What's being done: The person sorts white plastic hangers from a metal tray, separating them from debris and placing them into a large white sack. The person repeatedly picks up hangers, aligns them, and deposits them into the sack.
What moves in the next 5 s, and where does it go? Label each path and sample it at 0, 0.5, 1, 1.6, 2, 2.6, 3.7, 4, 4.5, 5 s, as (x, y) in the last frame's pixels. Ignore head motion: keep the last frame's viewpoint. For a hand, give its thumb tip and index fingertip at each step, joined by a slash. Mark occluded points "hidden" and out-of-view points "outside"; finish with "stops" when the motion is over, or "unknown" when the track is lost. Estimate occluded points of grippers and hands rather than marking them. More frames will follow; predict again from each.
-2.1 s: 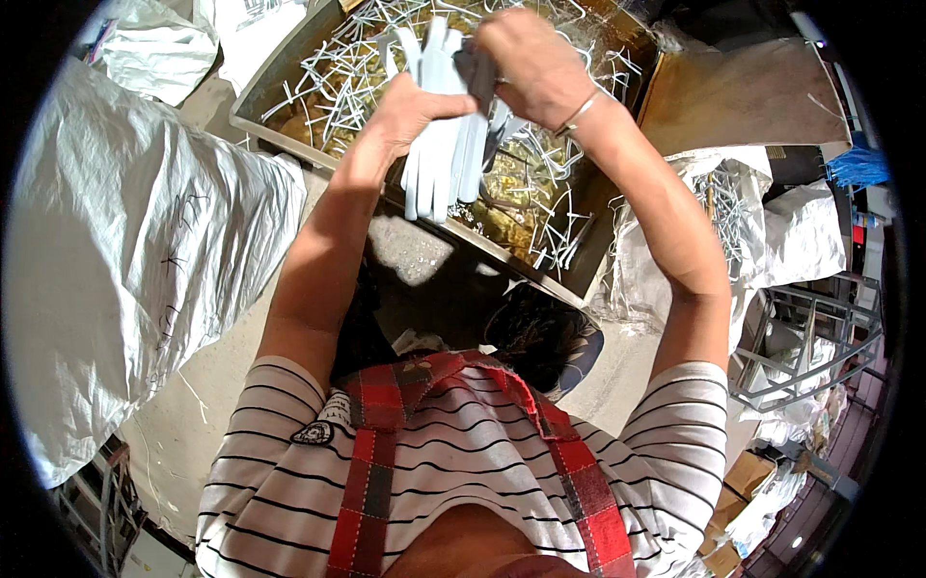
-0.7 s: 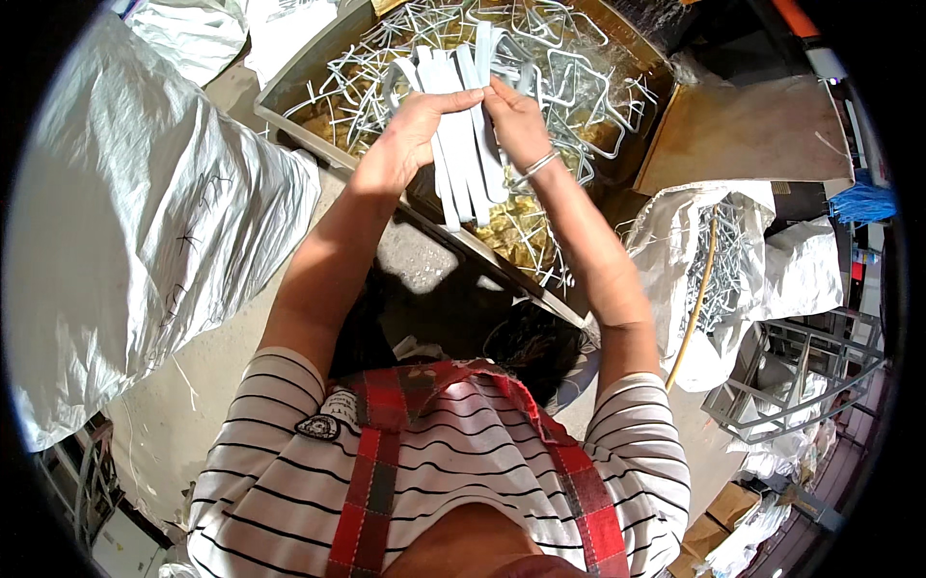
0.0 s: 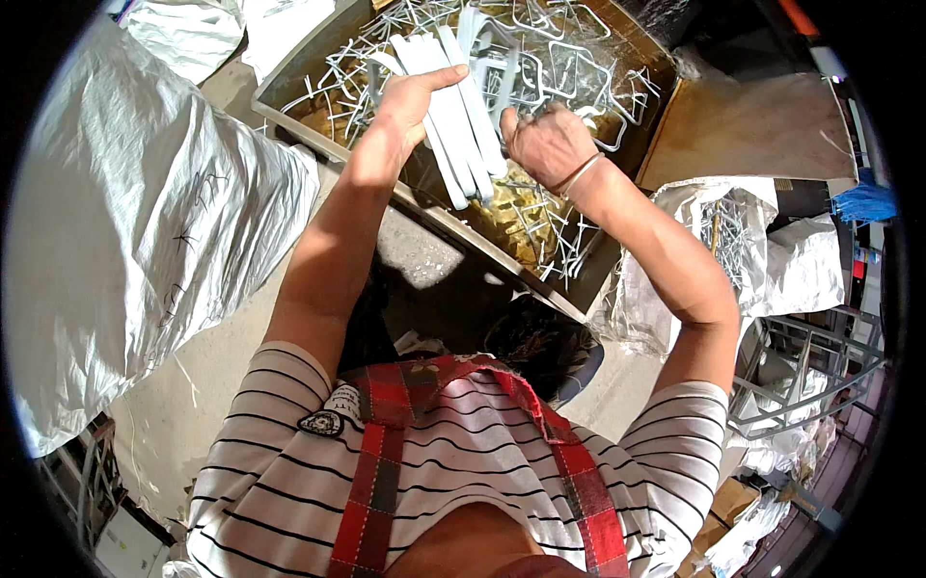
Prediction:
bundle of white plastic hangers: (460, 113) (467, 92) (502, 152) (612, 90) (84, 222) hidden (142, 112) (116, 157) hidden hidden
large white woven sack: (142, 224) (142, 224) (142, 224) (142, 224) (142, 224) (104, 274) (131, 188) (128, 203) (133, 223) (134, 226)
left hand: (463, 70)/(466, 68) (424, 59)/(448, 68) (463, 102)/(498, 124) unknown
right hand: (527, 143)/(519, 128) (711, 228)/(752, 198) (527, 178)/(498, 172) (640, 115)/(591, 80) unknown

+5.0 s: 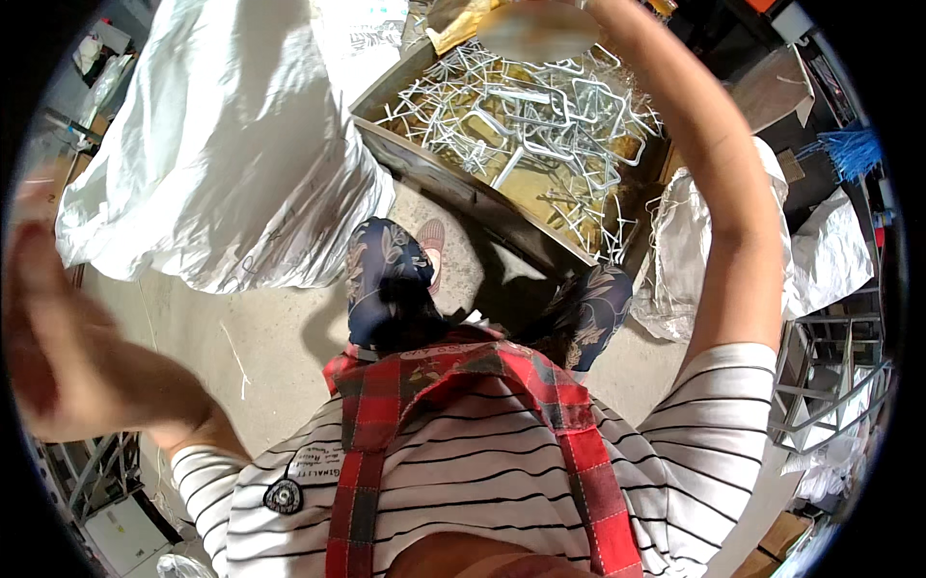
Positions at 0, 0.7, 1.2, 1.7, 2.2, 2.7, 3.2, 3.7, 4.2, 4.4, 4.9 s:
bundle of white plastic hangers: hidden hidden hidden (570, 119) (570, 139) (554, 119) (559, 140) (465, 84) (555, 119) (548, 123) (502, 113)
right hand: outside (524, 141)/(530, 143) (496, 142)/(501, 149) (579, 141)/(580, 143) (578, 128)/(567, 115) (583, 132)/(571, 100) (543, 151)/(532, 142) (629, 121)/(627, 118) (577, 86)/(581, 79) (574, 93)/(582, 78) (523, 219)/(519, 190)

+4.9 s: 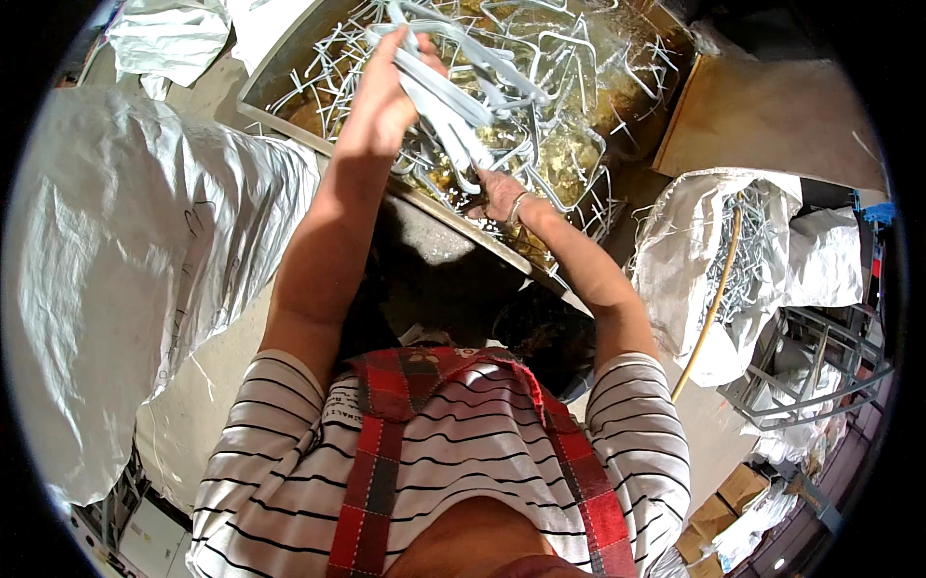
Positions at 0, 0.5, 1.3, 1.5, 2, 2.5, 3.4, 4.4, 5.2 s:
bundle of white plastic hangers: (451, 98) (368, 43) (487, 77) (490, 85) (409, 65) (429, 91) (409, 29) (387, 57) (454, 72)
left hand: (389, 27)/(411, 40) (427, 37)/(426, 36) (513, 110)/(491, 84) (506, 111)/(494, 91) (430, 47)/(437, 44) (476, 88)/(470, 92) (456, 54)/(442, 50) (414, 53)/(417, 50) (437, 33)/(439, 35)
right hand: (482, 212)/(479, 171) (563, 166)/(565, 152) (579, 89)/(572, 79) (560, 77)/(551, 58) (556, 155)/(570, 154) (537, 141)/(552, 149) (641, 171)/(632, 186) (535, 127)/(542, 124) (542, 188)/(552, 175)

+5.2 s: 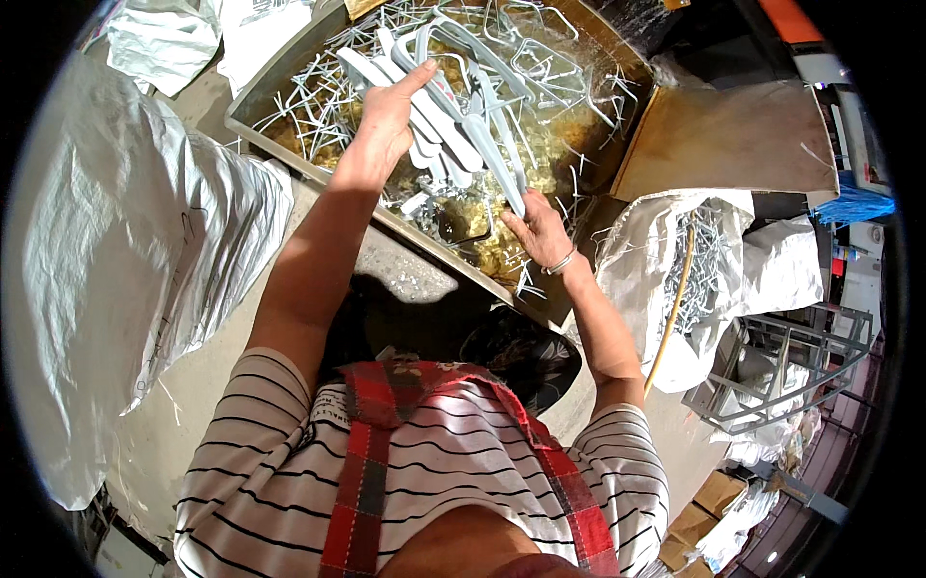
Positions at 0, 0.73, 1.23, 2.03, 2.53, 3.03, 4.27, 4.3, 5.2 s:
bundle of white plastic hangers: (441, 104) (453, 103) (437, 86) (422, 88) (404, 71) (433, 82) (474, 99) (473, 99) (455, 136)
left hand: (432, 67)/(432, 69) (459, 95)/(458, 93) (390, 46)/(405, 53) (410, 52)/(419, 61) (355, 41)/(376, 46) (375, 44)/(396, 51) (485, 134)/(490, 121) (480, 125)/(482, 114) (454, 99)/(468, 108)
right hand: (513, 214)/(521, 202) (513, 118)/(530, 50) (407, 170)/(413, 150) (533, 163)/(546, 139) (548, 139)/(538, 153) (553, 128)/(537, 112) (541, 110)/(533, 103) (542, 112)/(535, 105) (510, 176)/(532, 138)

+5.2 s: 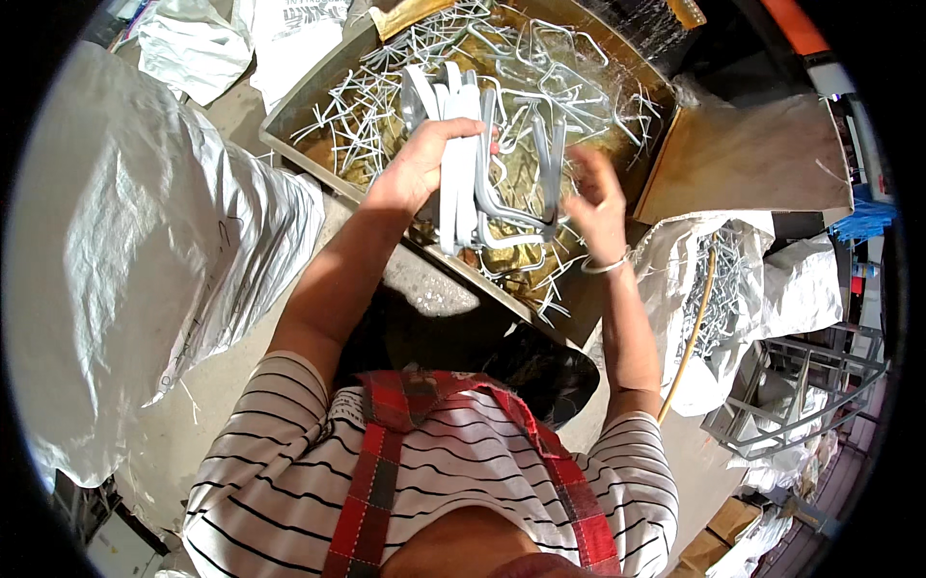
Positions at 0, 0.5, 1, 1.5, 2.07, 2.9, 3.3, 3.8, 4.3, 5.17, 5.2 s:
bundle of white plastic hangers: (480, 159) (459, 158) hidden hidden (44, 315) hidden hidden hidden hidden hidden hidden
bundle of white plastic hangers: hidden hidden hidden hidden hidden hidden hidden hidden (520, 137) (453, 146) (452, 147)
large white woven sack: (142, 246) (142, 246) (142, 246) (114, 305) (111, 308) (148, 272) stops
left hand: (479, 123)/(493, 132) (434, 115)/(473, 127) outside/(146, 572) (145, 570)/(106, 513) unknown
right hand: (533, 199)/(554, 161) (500, 175)/(496, 174) unknown

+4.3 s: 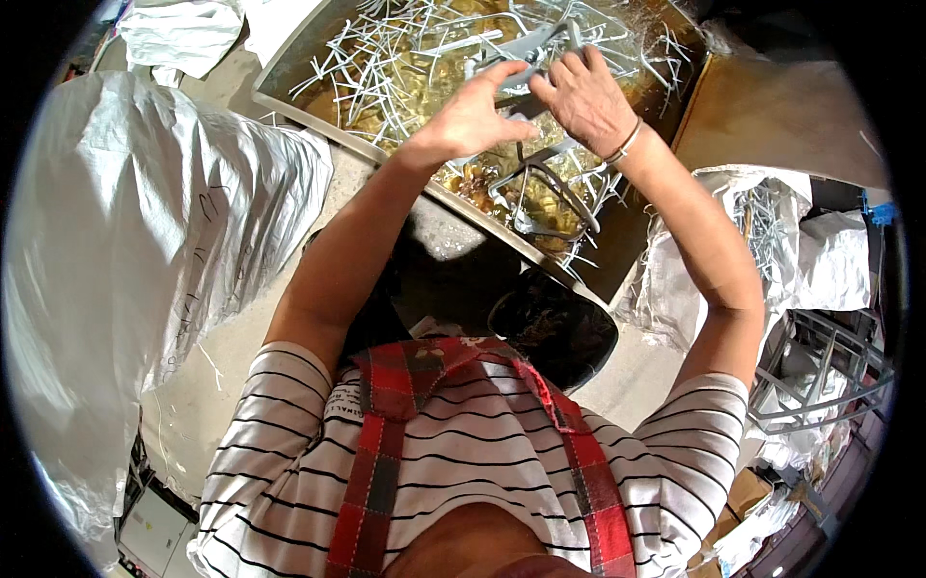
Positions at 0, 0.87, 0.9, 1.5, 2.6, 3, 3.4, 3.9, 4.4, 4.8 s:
bundle of white plastic hangers: (532, 72) (459, 85) (457, 87) (407, 98) (500, 101) (419, 68) (440, 80) (476, 113) (422, 54) (405, 60)
left hand: (533, 127)/(520, 72) (395, 42)/(419, 61) (390, 43)/(418, 62) (327, 59)/(361, 58) (525, 96)/(519, 93) (431, 24)/(438, 26) (471, 67)/(469, 72) (496, 86)/(496, 89) (468, 56)/(460, 59) (393, 26)/(403, 30)
right hand: (554, 92)/(546, 83) (521, 167)/(518, 127) (508, 176)/(512, 127) (452, 182)/(452, 161) (551, 80)/(554, 48) (549, 192)/(540, 184) (585, 161)/(586, 143) (596, 105)/(600, 104) (600, 90)/(613, 100) (553, 138)/(552, 134)

